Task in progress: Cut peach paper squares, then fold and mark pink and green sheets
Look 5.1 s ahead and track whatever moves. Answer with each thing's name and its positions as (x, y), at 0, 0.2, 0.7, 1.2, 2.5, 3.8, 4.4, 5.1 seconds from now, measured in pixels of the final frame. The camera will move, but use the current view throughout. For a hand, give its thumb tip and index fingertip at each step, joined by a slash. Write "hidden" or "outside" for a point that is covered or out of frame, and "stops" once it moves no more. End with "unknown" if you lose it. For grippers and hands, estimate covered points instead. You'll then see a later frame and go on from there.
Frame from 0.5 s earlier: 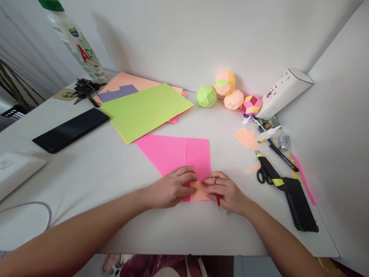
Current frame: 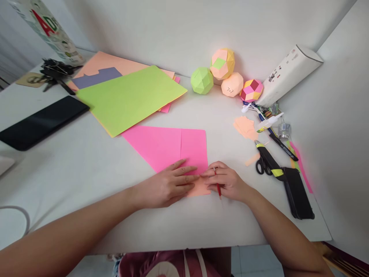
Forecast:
left hand: (189, 193)/(196, 190) (188, 192)/(198, 185) (189, 192)/(201, 183) (189, 193)/(200, 183) unknown
right hand: (207, 185)/(204, 185) (206, 187)/(202, 183) (205, 188)/(204, 184) (205, 187)/(204, 169) (206, 189)/(205, 178) (205, 189)/(208, 179) stops

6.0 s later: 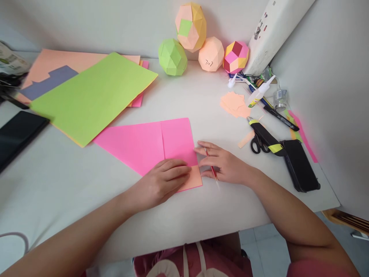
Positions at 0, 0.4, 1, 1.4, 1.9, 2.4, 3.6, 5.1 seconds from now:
pink paper sheet: (156, 145) (156, 145) (156, 145) (156, 145) (156, 145) (156, 145) (156, 145) (189, 147)
peach paper square: (190, 177) (189, 177) (182, 180) (181, 175) (181, 173) (181, 173) (173, 184) (221, 164)
thin red pen refill: (214, 173) (215, 174) (206, 193) (195, 198) (194, 197) (194, 197) (196, 177) (229, 151)
left hand: (184, 182)/(196, 177) (184, 182)/(195, 177) (179, 182)/(184, 184) (179, 182)/(185, 183) (180, 183)/(185, 182) (180, 183)/(187, 181) (178, 181)/(186, 183) (158, 145)/(152, 128)
right hand: (201, 174)/(200, 171) (202, 169)/(200, 172) (205, 185)/(184, 191) (180, 193)/(180, 199) (180, 191)/(181, 197) (179, 191)/(181, 198) (182, 177)/(187, 179) (224, 163)/(214, 150)

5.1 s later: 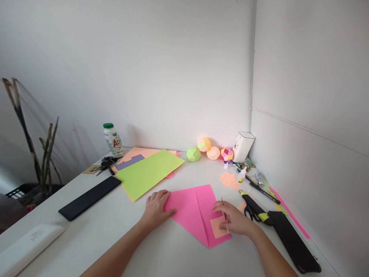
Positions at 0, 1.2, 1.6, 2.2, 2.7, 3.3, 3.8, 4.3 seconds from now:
pink paper sheet: (195, 211) (190, 209) (190, 210) (190, 210) (174, 233) (198, 247) (207, 254) (217, 233)
peach paper square: (219, 227) (208, 225) (207, 226) (205, 223) (203, 220) (205, 216) (174, 212) (170, 213)
thin red pen refill: (225, 215) (213, 225) (211, 229) (203, 232) (199, 260) (215, 224) hidden hidden
left hand: (173, 207)/(172, 194) (178, 215)/(174, 193) (178, 215)/(175, 193) (174, 205)/(170, 186) (164, 212)/(160, 217) (194, 252)/(192, 218) (190, 250)/(187, 213) (180, 256)/(177, 226)
right hand: (222, 228)/(214, 214) (203, 238)/(203, 219) (206, 235)/(203, 223) (198, 234)/(197, 232) (195, 264)/(191, 265) (209, 221)/(205, 214) (180, 215)/(178, 200) (184, 217)/(174, 218)

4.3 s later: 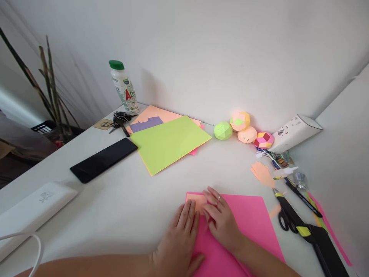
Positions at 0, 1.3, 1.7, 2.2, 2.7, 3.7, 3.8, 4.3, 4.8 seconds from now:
peach paper square: (197, 203) (193, 198) stops
left hand: (206, 252)/(201, 214) (193, 223)/(197, 211) (191, 234)/(195, 215) (201, 235)/(194, 210) (199, 239)/(194, 209) (186, 211)/(184, 217) (185, 204)/(179, 216) (182, 204)/(170, 214) (187, 222)/(190, 212)

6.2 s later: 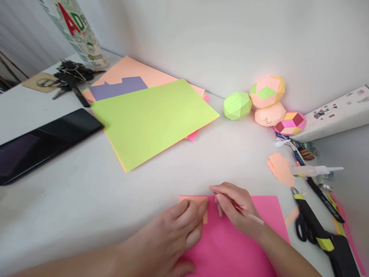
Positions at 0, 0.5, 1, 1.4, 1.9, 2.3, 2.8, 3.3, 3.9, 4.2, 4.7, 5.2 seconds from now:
peach paper square: (194, 207) (194, 207) (194, 207) (194, 207) (193, 207) (193, 208) (193, 207) (194, 208) (192, 215) (196, 221) (219, 220) (216, 215)
thin red pen refill: (239, 208) (231, 207) (234, 211) (234, 211) (234, 211) (234, 210) (234, 210) (243, 202) (237, 214) (241, 217) (261, 216) (236, 229)
left hand: (197, 267)/(201, 220) (197, 266)/(201, 219) (197, 267)/(202, 219) (196, 268)/(203, 219) (197, 268)/(203, 218) (196, 268)/(204, 218) (197, 267)/(203, 218) (197, 268)/(203, 217) (184, 271)/(201, 229) outside/(212, 236) (225, 265)/(227, 232) (220, 259)/(219, 226)
right hand: (219, 195)/(212, 198) (212, 198)/(218, 208) (214, 197)/(222, 208) (214, 198)/(220, 208) (214, 197)/(221, 208) (214, 197)/(221, 208) (214, 198)/(221, 208) (222, 186)/(228, 195) (222, 200)/(227, 208) (227, 202)/(229, 209) (246, 199)/(234, 199) (232, 232)/(218, 222)

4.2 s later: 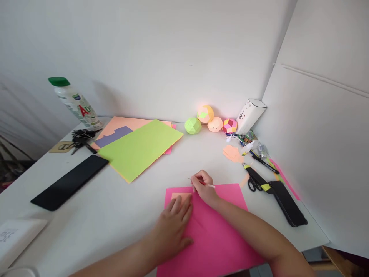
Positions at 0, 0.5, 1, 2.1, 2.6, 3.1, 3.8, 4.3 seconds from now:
peach paper square: (181, 200) (195, 195) stops
thin red pen refill: (203, 183) (212, 177) (203, 192) (204, 195) stops
left hand: (192, 236)/(194, 206) (204, 217)/(202, 200) (200, 215)/(196, 198) (195, 211)/(194, 197) (195, 211)/(194, 197) (198, 213)/(194, 198) (201, 216)/(194, 198) (192, 212)/(195, 199)
right hand: (193, 177)/(196, 182) (201, 171)/(198, 175) (201, 194)/(193, 193) (201, 195)/(196, 196) stops

